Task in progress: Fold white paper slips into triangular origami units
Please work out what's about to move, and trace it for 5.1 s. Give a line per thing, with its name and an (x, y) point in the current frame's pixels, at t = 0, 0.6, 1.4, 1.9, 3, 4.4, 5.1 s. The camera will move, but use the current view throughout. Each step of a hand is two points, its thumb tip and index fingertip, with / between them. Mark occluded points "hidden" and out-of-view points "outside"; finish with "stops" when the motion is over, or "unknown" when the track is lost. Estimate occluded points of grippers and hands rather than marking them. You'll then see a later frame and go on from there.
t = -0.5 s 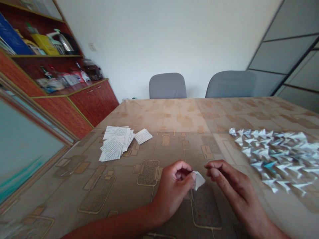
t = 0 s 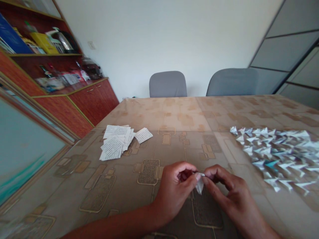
folded white paper slip: (200, 183) (199, 184) (200, 178) (199, 181) (199, 178) (200, 179) (198, 175)
left hand: (200, 175)/(200, 178) (199, 177)/(198, 182) (205, 187)/(203, 184) (202, 188)/(203, 188) (198, 175)/(199, 178) (202, 182)/(196, 176) (197, 181)/(194, 170)
right hand: (203, 177)/(204, 185) (202, 177)/(202, 183) (204, 176)/(206, 185) (203, 178)/(206, 188) (205, 172)/(205, 178) (203, 177)/(202, 182) (202, 179)/(202, 181)

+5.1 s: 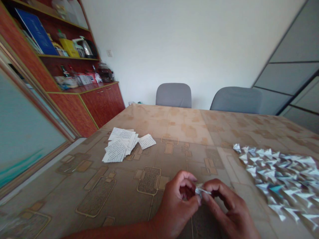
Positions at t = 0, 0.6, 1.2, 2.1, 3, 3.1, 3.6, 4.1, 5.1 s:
folded white paper slip: (200, 191) (200, 189) (203, 189) (206, 193) (202, 189) (203, 190) (204, 191) (207, 186) (206, 194)
left hand: (199, 197)/(196, 185) (201, 197)/(196, 187) (208, 195)/(204, 199) (209, 197)/(205, 202) (204, 190)/(197, 197) (206, 192)/(198, 199) (208, 195)/(201, 202) (209, 202)/(204, 198) (204, 200)/(199, 200)
right hand: (204, 195)/(204, 198) (204, 191)/(203, 196) (206, 191)/(206, 194) (206, 194)/(208, 197) (218, 178)/(208, 184) (211, 187)/(208, 191) (204, 192)/(205, 197) (210, 184)/(211, 191) (206, 189)/(208, 200)

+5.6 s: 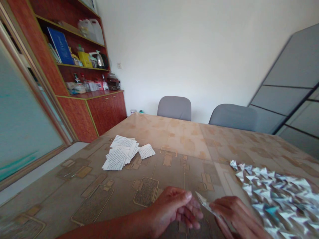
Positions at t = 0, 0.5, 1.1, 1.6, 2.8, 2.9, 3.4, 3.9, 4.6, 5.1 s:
folded white paper slip: (205, 202) (199, 206) (200, 200) (201, 206) (194, 205) (194, 205) (194, 203) (194, 205) stops
left hand: (191, 190)/(199, 209) (197, 202)/(194, 207) (196, 198)/(191, 203) (203, 209)/(198, 205) (198, 200)/(193, 203) (198, 198)/(193, 203) (196, 197)/(193, 199) (194, 195)/(190, 192) (193, 196)/(191, 196) (195, 202)/(192, 185)
right hand: (216, 214)/(210, 212) (212, 213)/(209, 207) (208, 202)/(202, 194) (204, 205)/(202, 201) (202, 213)/(197, 212) (201, 214)/(197, 210) (202, 214)/(198, 207) (200, 211)/(197, 207) (202, 213)/(194, 214) (202, 214)/(196, 215)

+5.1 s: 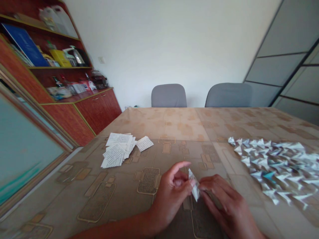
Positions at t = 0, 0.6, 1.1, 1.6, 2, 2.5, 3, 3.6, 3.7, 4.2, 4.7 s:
folded white paper slip: (194, 185) (196, 188) (196, 189) (197, 190) (197, 191) (198, 192) (199, 194) (200, 193) (201, 194) (200, 197) (197, 194)
left hand: (195, 182)/(192, 167) (200, 192)/(199, 184) (193, 194)/(199, 176) (195, 198)/(201, 178) (190, 179)/(194, 179) (195, 183)/(200, 186) (197, 188)/(202, 187) (204, 203)/(199, 175) (205, 206)/(200, 176) (204, 205)/(200, 192) (197, 202)/(201, 189)
right hand: (204, 191)/(197, 193) (207, 190)/(203, 194) (204, 192)/(198, 191) (203, 192)/(197, 191) (206, 191)/(197, 191) (203, 191)/(197, 189) (201, 193)/(196, 189) (206, 194)/(204, 197) (206, 194)/(204, 196) (206, 196)/(202, 197) (204, 199)/(198, 196)

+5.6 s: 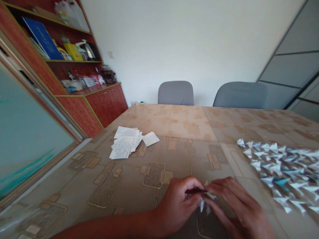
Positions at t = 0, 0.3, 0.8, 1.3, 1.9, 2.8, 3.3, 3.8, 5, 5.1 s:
folded white paper slip: (205, 198) (207, 202) (206, 200) (204, 190) (202, 190) (202, 194) (203, 194) (202, 198) stops
left hand: (201, 198)/(208, 199) (206, 202)/(210, 200) (201, 198)/(208, 200) (203, 188)/(203, 190) (203, 187)/(199, 189) (205, 184)/(205, 193) (208, 196)/(205, 194) (208, 198)/(207, 197) (208, 199)/(204, 196) (207, 199)/(204, 198)
right hand: (210, 198)/(204, 191) (211, 198)/(207, 199) (210, 197)/(209, 202) (209, 192)/(211, 196) (208, 191)/(205, 196) (207, 190)/(207, 196) (207, 190)/(209, 197) (207, 194)/(205, 195) (206, 192)/(208, 200) (207, 190)/(211, 202)

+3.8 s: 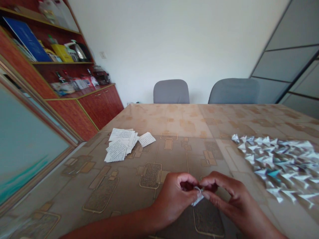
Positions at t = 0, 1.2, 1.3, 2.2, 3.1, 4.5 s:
folded white paper slip: (198, 195) (199, 196) (199, 195) (201, 188) (199, 189) (199, 185)
left hand: (204, 194)/(203, 194) (204, 196)/(201, 193) (204, 195)/(200, 194) (202, 189)/(197, 184) (202, 190)/(195, 184) (201, 188)/(194, 182)
right hand: (202, 191)/(201, 192) (202, 189)/(204, 197) (203, 187)/(207, 198) (204, 187)/(206, 194) (203, 188)/(203, 188) (203, 184)/(200, 186)

